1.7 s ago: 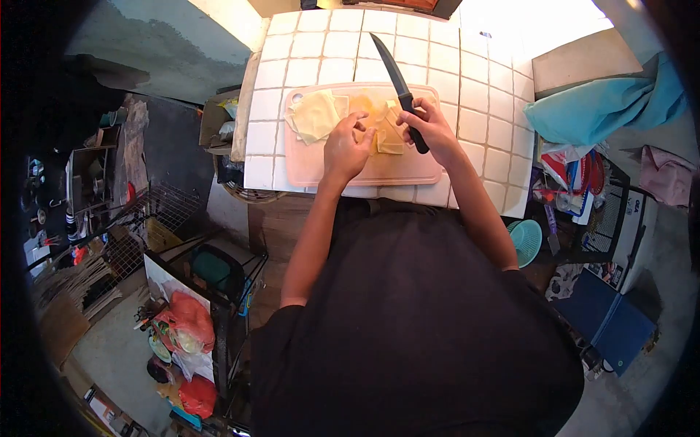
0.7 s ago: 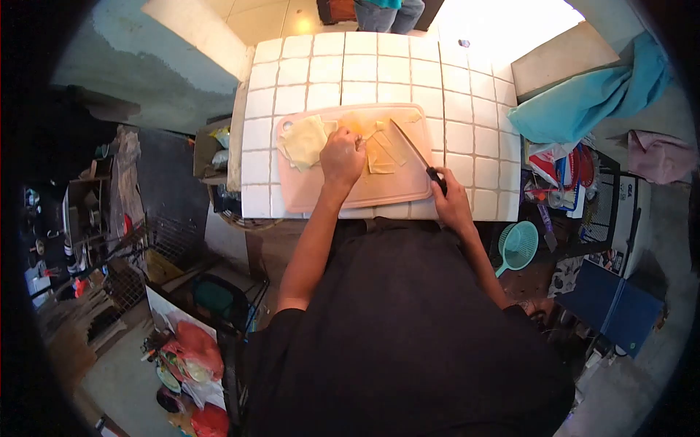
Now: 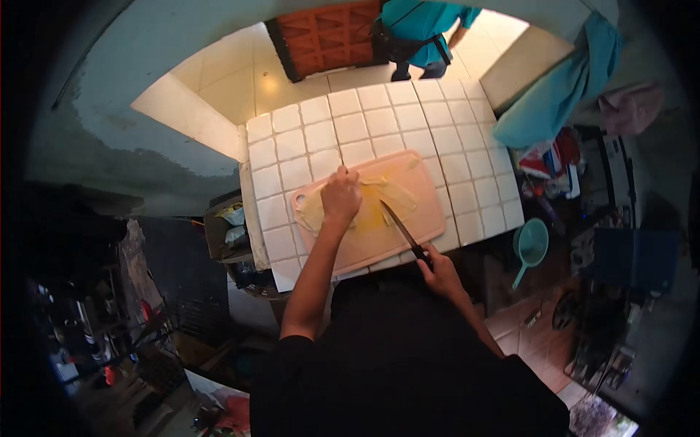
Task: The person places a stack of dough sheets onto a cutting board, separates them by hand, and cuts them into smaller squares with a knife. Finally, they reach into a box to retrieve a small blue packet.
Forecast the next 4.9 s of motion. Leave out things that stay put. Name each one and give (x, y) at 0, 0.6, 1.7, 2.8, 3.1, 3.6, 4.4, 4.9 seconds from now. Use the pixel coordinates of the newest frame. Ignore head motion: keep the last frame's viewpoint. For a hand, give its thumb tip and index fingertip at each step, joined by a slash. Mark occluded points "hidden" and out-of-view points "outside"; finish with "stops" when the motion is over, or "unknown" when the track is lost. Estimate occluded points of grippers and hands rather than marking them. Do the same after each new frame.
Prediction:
black-handled kitchen knife: (407, 235) (432, 223) (413, 244) (454, 205) (450, 203) (430, 210) (425, 217) (424, 215)
long dough strip: (394, 193) (396, 194) (379, 186) (386, 208) (387, 214) (404, 191) stops
left hand: (356, 184)/(355, 182) (375, 186)/(375, 176) (386, 175)/(381, 175) (417, 182)/(410, 180) (432, 178)/(429, 174) (404, 190)/(397, 186) stops
right hand: (421, 261)/(423, 250) (439, 247)/(442, 239) (426, 269)/(429, 259) (452, 230)/(448, 230) (448, 227)/(442, 227) (438, 231)/(435, 230) (431, 236)/(433, 236) (432, 236)/(432, 238)

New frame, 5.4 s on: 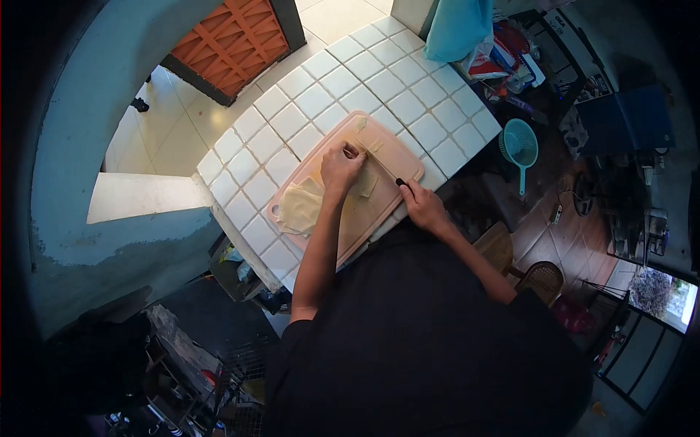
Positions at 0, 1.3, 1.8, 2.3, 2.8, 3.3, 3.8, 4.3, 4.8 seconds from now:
black-handled kitchen knife: (387, 170) (383, 174) (391, 170) (386, 170) (385, 172) (390, 177) (383, 171) (405, 157) (412, 138)
long dough strip: (367, 153) (363, 156) (367, 151) (365, 155) (365, 157) (364, 156) (362, 155) (363, 150) (353, 149)
left hand: (365, 155)/(354, 156) (358, 158)/(352, 159) (366, 156)/(360, 156) (365, 158)/(357, 157) (365, 157)/(358, 159) (364, 157)/(358, 159) (362, 159)/(355, 157) (360, 154)/(352, 147) (359, 143)/(349, 136)
right hand: (402, 186)/(407, 189) (397, 189)/(402, 190) (406, 184)/(408, 187) (401, 186)/(404, 190) (401, 187)/(404, 192) (401, 189)/(407, 191) (398, 189)/(401, 192) (417, 177)/(417, 184) (431, 158)/(430, 169)

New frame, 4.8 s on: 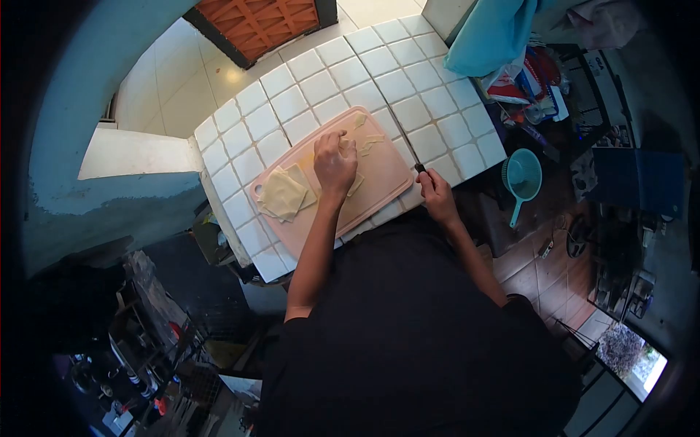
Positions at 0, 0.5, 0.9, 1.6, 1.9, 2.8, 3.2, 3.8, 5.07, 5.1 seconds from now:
black-handled kitchen knife: (409, 146) (417, 122) (403, 115) (409, 105) (409, 103) (405, 107) (401, 113) (408, 114) (399, 167) (399, 167)
long dough strip: (349, 143) (349, 128) (344, 140) stops
folded dough strip: (357, 184) (357, 184) (357, 184) (357, 184) (357, 184) (357, 184) (348, 183) (350, 183) (374, 170) (374, 170)
left hand: (352, 141)/(344, 132) (357, 126)/(349, 125) (360, 137)/(341, 119) (378, 133)/(341, 104) (375, 137)/(335, 112) (339, 191)/(330, 190) (338, 198)/(327, 192) (346, 185)/(341, 186) (377, 170)/(366, 184) (378, 171)/(367, 185)
right hand: (423, 172)/(420, 182) (435, 142)/(434, 152) (425, 130)/(424, 141) (429, 123)/(426, 135) (429, 122)/(426, 135) (425, 125)/(424, 138) (424, 131)/(424, 143) (428, 133)/(426, 145) (428, 175)/(431, 176) (428, 175)/(431, 176)

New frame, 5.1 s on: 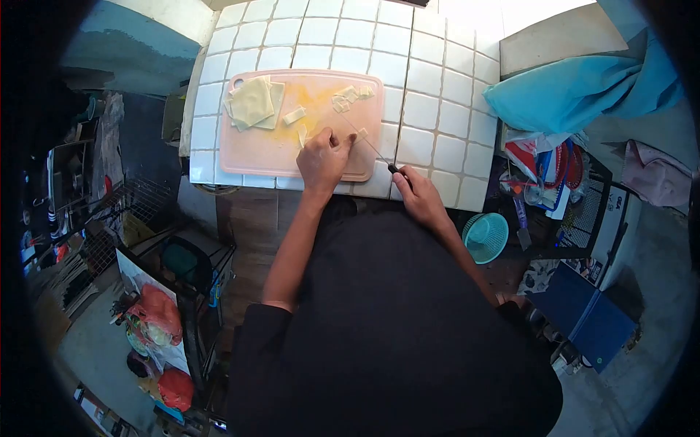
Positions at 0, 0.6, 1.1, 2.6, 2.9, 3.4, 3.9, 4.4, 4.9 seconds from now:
black-handled kitchen knife: (374, 150) (373, 151) (372, 150) (363, 150) stops
left hand: (352, 140)/(333, 147) (354, 141)/(349, 134) (353, 141)/(349, 134) (346, 145)/(341, 139) (345, 144)/(340, 138) (341, 151)/(334, 144) (341, 149)/(337, 142) stops
right hand: (396, 175)/(399, 178) (394, 177)/(396, 179) (393, 174)/(401, 178) (383, 171)/(392, 176) (386, 172)/(393, 177) (385, 171)/(390, 177) stops

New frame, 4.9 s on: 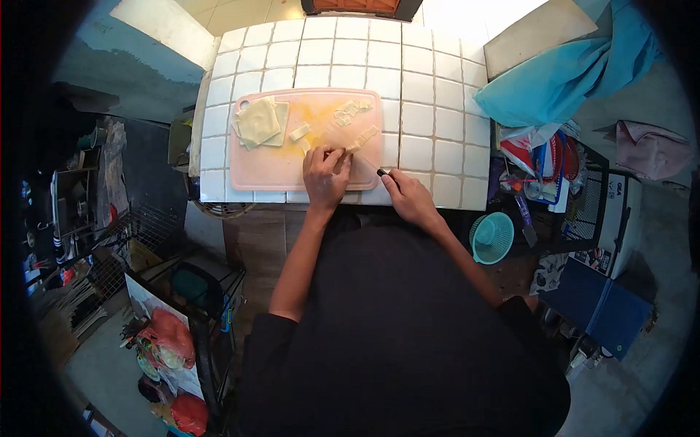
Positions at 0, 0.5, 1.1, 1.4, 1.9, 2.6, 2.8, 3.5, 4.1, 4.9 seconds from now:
black-handled kitchen knife: (364, 160) (366, 164) (377, 146) (371, 160) (361, 164) (355, 162) (354, 162) (349, 117) (342, 123) (353, 162)
folded dough strip: (355, 144) (357, 142) (359, 139) (366, 135) (367, 129) stops
thin dough strip: (305, 146) (305, 146) (313, 151) (317, 154) (321, 156) (317, 154) (317, 154) (332, 160) (342, 172) (325, 151)
left hand: (348, 158)/(343, 150) (347, 156)/(343, 152) (333, 140)/(332, 134) (309, 155)/(303, 146) (316, 155)/(306, 155) (309, 154)/(303, 158) (311, 152)/(302, 158) (309, 156)/(311, 152) (336, 178)/(334, 178) (330, 161)/(323, 155)
right hand: (385, 177)/(392, 184) (384, 182)/(392, 188) (398, 170)/(400, 178) (395, 176)/(400, 184) (384, 179)/(393, 183) (380, 180)/(387, 184) (380, 180)/(386, 183) (348, 163)/(351, 164) (353, 162)/(362, 161) (378, 175)/(385, 183)

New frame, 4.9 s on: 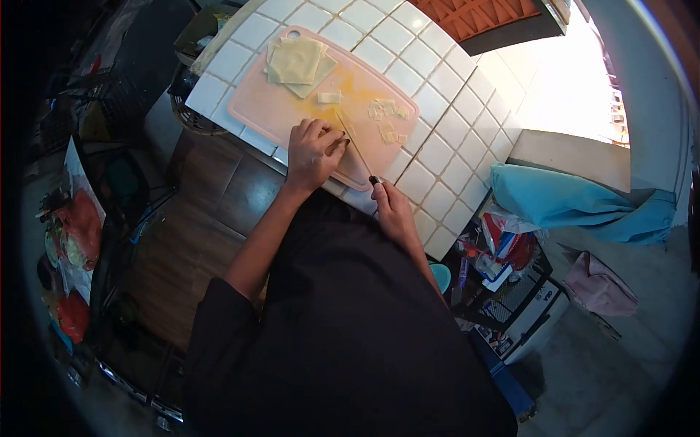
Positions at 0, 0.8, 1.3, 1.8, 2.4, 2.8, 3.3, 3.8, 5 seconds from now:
thin dough strip: (347, 133) (338, 134) (331, 139) (336, 134) (340, 134) (332, 135) (330, 137) stops
left hand: (342, 144)/(341, 135) (341, 142)/(341, 135) (338, 143)/(336, 132) (337, 141)/(334, 132) (337, 140)/(333, 130) (334, 143)/(328, 132) (329, 144)/(327, 136) (327, 145)/(324, 135) (324, 147)/(318, 136)
right hand: (378, 184)/(376, 194) (373, 185)/(377, 193) (381, 182)/(382, 194) (370, 182)/(372, 194) (371, 185)/(376, 194) (374, 178)/(374, 189) (361, 187)/(366, 194) (364, 185)/(366, 194) (368, 181)/(369, 193)

